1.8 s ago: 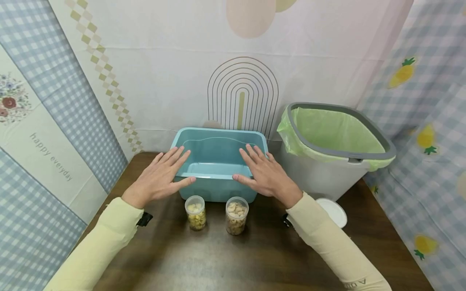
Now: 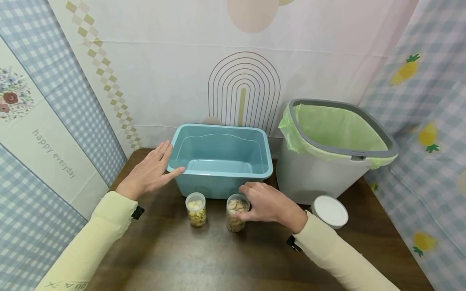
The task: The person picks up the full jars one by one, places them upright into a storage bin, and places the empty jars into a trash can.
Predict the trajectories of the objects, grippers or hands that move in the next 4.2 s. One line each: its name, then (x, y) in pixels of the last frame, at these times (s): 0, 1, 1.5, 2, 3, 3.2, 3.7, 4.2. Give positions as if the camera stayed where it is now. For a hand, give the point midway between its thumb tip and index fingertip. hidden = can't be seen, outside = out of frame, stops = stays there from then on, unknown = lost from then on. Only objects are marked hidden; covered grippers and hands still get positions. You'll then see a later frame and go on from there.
clear jar of beige nuts: (236, 213) (236, 214) (239, 216) (240, 217) (248, 197) (251, 188) (253, 163) (251, 147)
right hand: (240, 204) (241, 207) (244, 210) (247, 210) (256, 187) (257, 177) (261, 151) (256, 136)

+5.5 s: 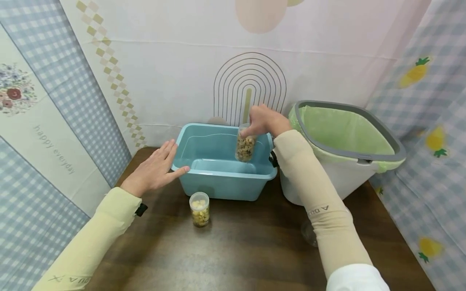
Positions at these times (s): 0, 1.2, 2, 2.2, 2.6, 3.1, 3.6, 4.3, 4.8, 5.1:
clear jar of beige nuts: hidden (244, 158) (242, 159) (248, 155) (257, 148) stops

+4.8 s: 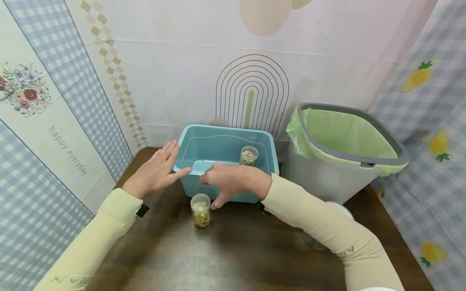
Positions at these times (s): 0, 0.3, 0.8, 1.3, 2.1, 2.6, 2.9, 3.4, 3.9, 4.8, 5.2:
small clear jar of yellow snacks: (201, 211) (201, 211) (201, 212) (200, 212) (210, 216) (218, 206) (226, 198) (234, 176) (236, 154) (229, 147) (228, 152)
right hand: (208, 197) (205, 202) (202, 205) (201, 207) (210, 207) (219, 198) (228, 191) (238, 168) (239, 144) (232, 139) (230, 142)

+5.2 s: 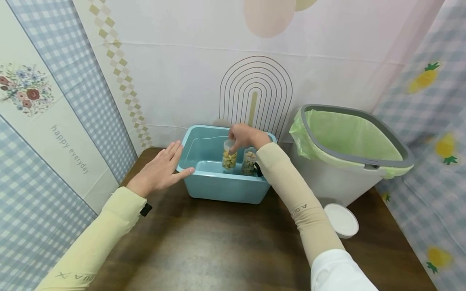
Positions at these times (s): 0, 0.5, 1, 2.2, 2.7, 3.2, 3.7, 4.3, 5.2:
right hand: (231, 147) (229, 154) (229, 155) (228, 147) (232, 134) (252, 129) (284, 122) (342, 123) (381, 131)

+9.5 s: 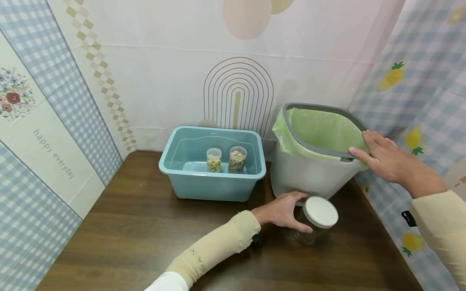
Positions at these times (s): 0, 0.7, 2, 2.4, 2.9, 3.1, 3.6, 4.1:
empty clear jar with white lid: (315, 221) (315, 221) (309, 217) (298, 213) (288, 209) (288, 205) (282, 192) (278, 164)
left hand: (312, 213) (314, 212) (310, 210) (300, 206) (290, 201) (289, 197) (283, 182) (277, 154)

